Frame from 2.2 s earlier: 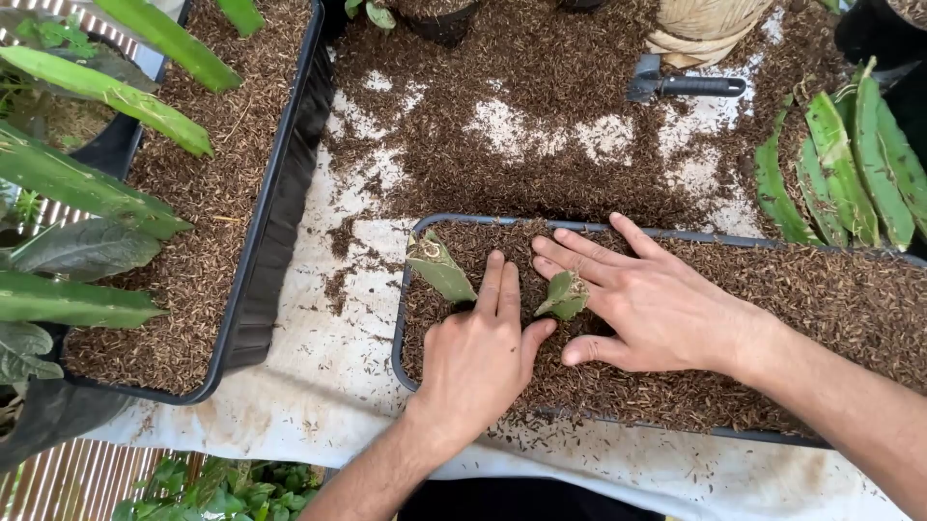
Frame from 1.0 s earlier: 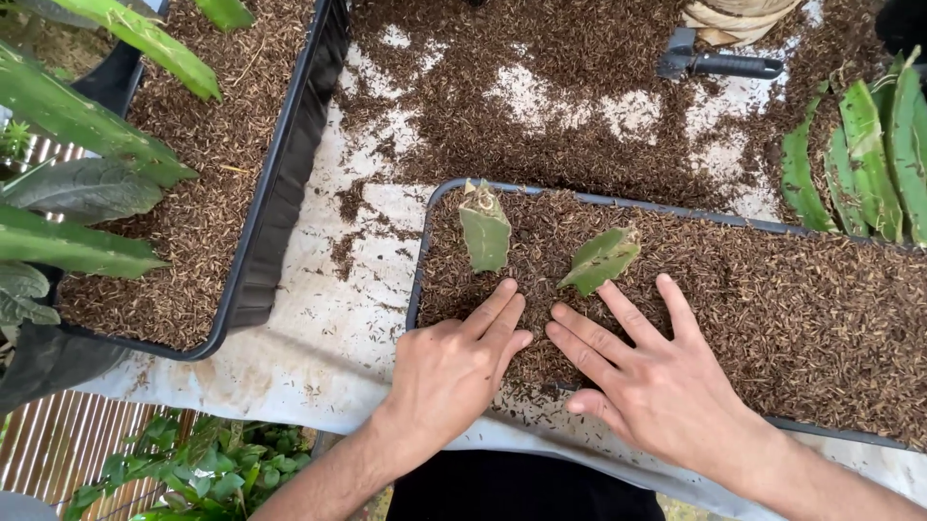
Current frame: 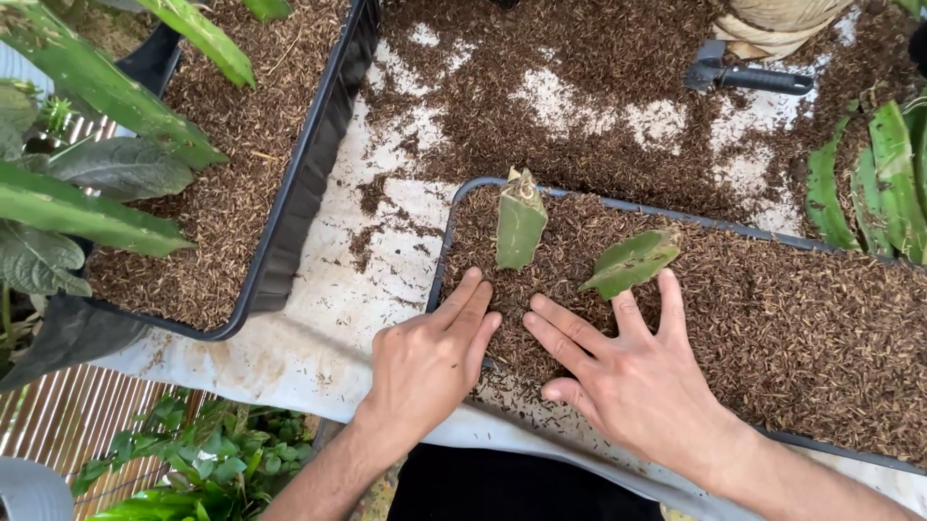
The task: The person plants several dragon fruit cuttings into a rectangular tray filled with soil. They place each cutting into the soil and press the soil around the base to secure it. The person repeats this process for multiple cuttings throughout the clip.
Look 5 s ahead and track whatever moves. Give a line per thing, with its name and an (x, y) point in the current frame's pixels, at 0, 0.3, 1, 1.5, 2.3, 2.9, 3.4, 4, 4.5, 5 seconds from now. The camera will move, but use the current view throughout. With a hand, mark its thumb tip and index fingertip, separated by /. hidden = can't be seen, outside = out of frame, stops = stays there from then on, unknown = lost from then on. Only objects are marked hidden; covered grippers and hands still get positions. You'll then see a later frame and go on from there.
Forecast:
dark rectangular soil-filled planter tray: (702, 324) (702, 324) (702, 324) (702, 324) (696, 323) (616, 266) stops
left hand: (502, 322)/(487, 289) (518, 333)/(506, 290) (536, 344)/(516, 300) (570, 360)/(563, 332) (723, 423)/(705, 304) (636, 336)/(600, 230) (637, 291)/(593, 216) (625, 296)/(588, 220) (604, 327)/(582, 254) (601, 321)/(555, 263)
right hand: (542, 390)/(528, 314) (545, 380)/(537, 299) (534, 372)/(529, 288) (602, 410)/(580, 335) (824, 256)/(810, 257) (727, 189)/(720, 184) (719, 178)/(709, 155) (619, 314)/(601, 250) (615, 317)/(603, 253) (611, 309)/(606, 257)

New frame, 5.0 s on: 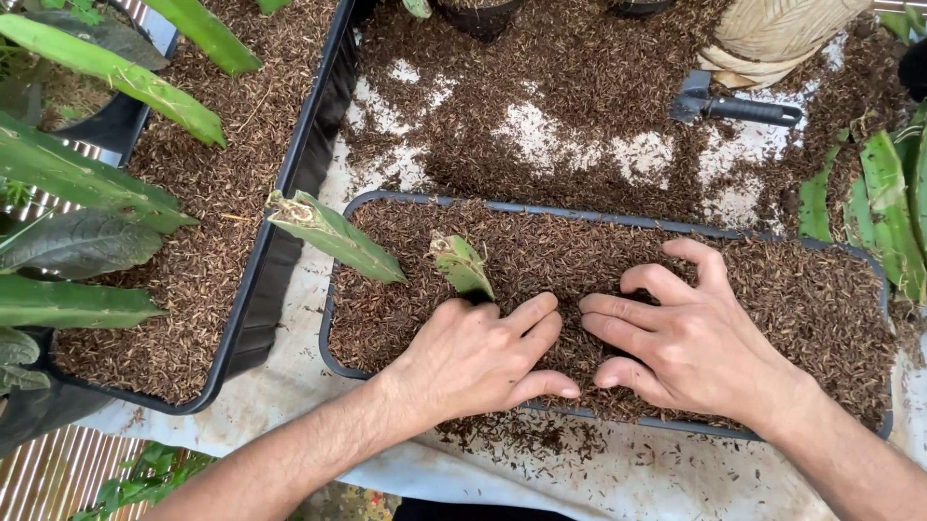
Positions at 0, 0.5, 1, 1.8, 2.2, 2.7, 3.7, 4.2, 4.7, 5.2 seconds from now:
left hand: (582, 392)/(534, 325) (585, 391)/(546, 313) (583, 409)/(532, 322) (584, 409)/(538, 315) (588, 410)/(537, 323) (596, 416)/(538, 317) (589, 418)/(534, 322) (599, 419)/(529, 340) (595, 427)/(534, 318) (605, 422)/(518, 356)
right hand: (592, 380)/(587, 317) (570, 368)/(578, 315) (573, 390)/(576, 317) (560, 385)/(590, 320) (573, 374)/(591, 317) (551, 373)/(594, 328) (557, 374)/(601, 326) (543, 376)/(586, 321) (561, 393)/(573, 318) (551, 378)/(602, 332)

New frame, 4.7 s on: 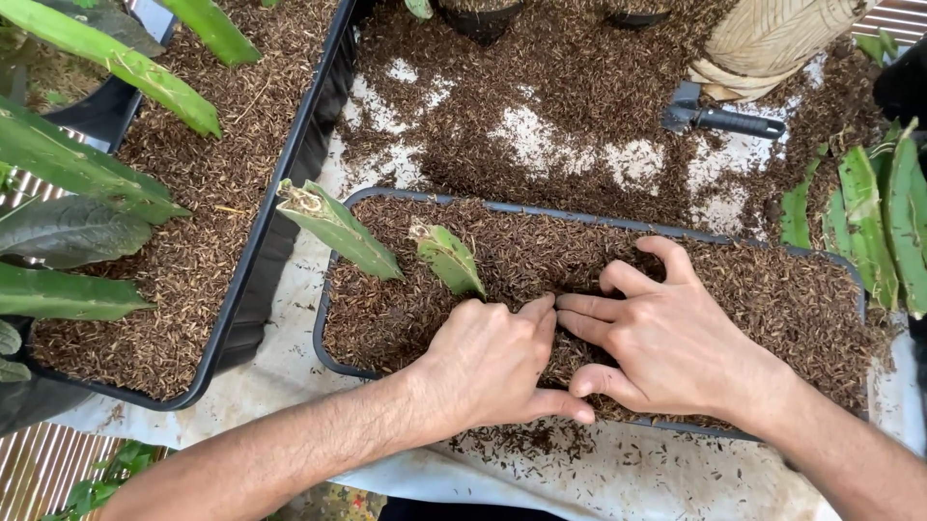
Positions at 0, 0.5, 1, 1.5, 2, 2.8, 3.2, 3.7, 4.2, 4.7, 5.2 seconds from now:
bright green dragon fruit cutting with pale roots: (868, 226) (868, 226) (868, 226) (868, 226) (868, 226) (868, 226) (868, 226) (868, 226) (888, 207) outside outside
left hand: (593, 423)/(533, 316) (603, 418)/(516, 354) (608, 413)/(528, 351) (597, 414)/(526, 329) (597, 412)/(512, 354) (597, 351)/(544, 341) (734, 298)/(722, 290) (911, 215)/(925, 187) (905, 184)/(879, 196) outside outside
right hand: (563, 389)/(572, 317) (551, 375)/(599, 332) (547, 373)/(582, 325) (565, 376)/(572, 320) (548, 361)/(598, 338) (650, 345)/(646, 312) (789, 301)/(784, 290) (896, 231)/(907, 221) (909, 210)/(911, 216) outside outside

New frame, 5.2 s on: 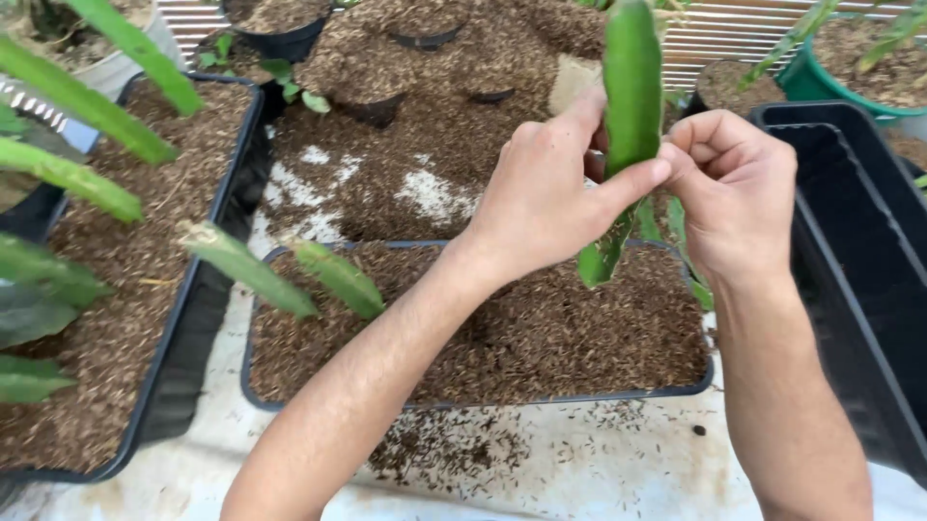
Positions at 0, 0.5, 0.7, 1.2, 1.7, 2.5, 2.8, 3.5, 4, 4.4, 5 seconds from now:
bright green dragon fruit cutting with pale roots: (627, 137) (507, 231) (509, 256) (470, 294) (468, 294) (457, 298) (457, 296) (459, 295) (462, 287) stops
left hand: (664, 168)/(631, 136) (513, 266)/(473, 258) (506, 283)/(480, 274) (477, 384)/(435, 309) (495, 364)/(440, 288) (447, 356)/(439, 333) (362, 331)/(348, 325) (378, 331)/(351, 299) (475, 345)/(439, 283) (492, 347)/(447, 292) (488, 355)/(441, 298)
right hand: (647, 143)/(668, 150) (527, 307)/(501, 223) (487, 277)/(477, 231) (463, 295)/(460, 257) (464, 304)/(448, 271) (455, 304)/(438, 271) (455, 303)/(441, 270) (460, 305)/(441, 270) (460, 298)/(446, 264) (457, 293)/(443, 261) (447, 289)/(447, 260)

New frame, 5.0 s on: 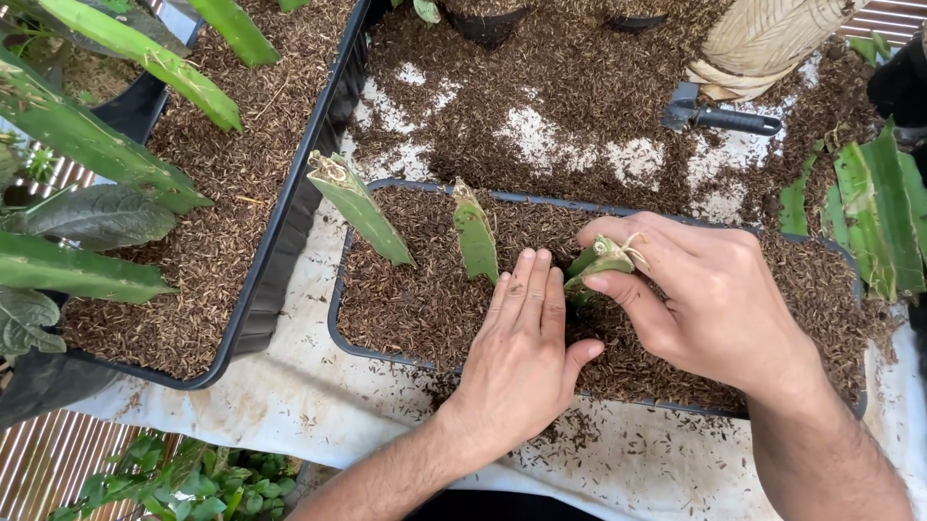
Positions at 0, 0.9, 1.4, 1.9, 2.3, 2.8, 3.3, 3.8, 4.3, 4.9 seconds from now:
left hand: (602, 347)/(553, 270) (602, 293)/(607, 259) (603, 295)/(606, 257) (602, 297)/(607, 256) (601, 297)/(609, 251) (602, 293)/(608, 260) (600, 281)/(601, 242) (602, 283)/(598, 243) (603, 280)/(601, 243) (605, 304)/(591, 229)
right hand: (587, 273)/(596, 239) (652, 326)/(672, 237) (649, 284)/(605, 214) (679, 357)/(657, 274) (657, 306)/(624, 246) (658, 362)/(645, 306) (590, 331)/(579, 320) (578, 331)/(576, 331) (594, 353)/(587, 324) (592, 277)/(588, 235)

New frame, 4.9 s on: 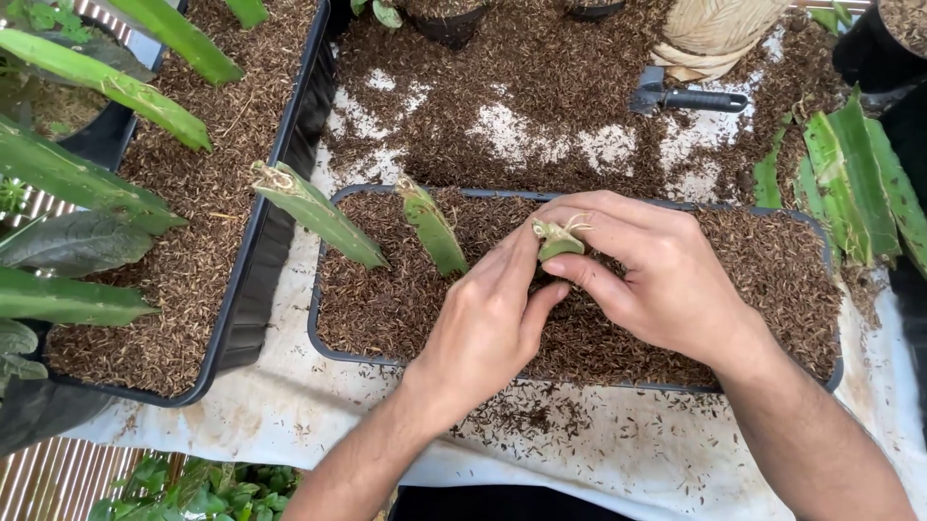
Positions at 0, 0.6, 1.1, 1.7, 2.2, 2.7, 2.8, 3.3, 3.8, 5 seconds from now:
left hand: (566, 289)/(546, 217) (492, 316)/(521, 275) (504, 314)/(525, 264) (542, 297)/(536, 257) (509, 317)/(503, 245) (530, 308)/(526, 240) (528, 307)/(526, 239) (512, 317)/(517, 229) (545, 338)/(525, 285) (559, 356)/(521, 290)
right hand: (545, 264)/(539, 223) (548, 271)/(542, 235) (546, 277)/(534, 235) (576, 282)/(563, 259) (551, 262)/(503, 234) (588, 283)/(527, 246) (583, 287)/(531, 262) (591, 271)/(531, 269) (581, 315)/(570, 292) (561, 287)/(492, 247)

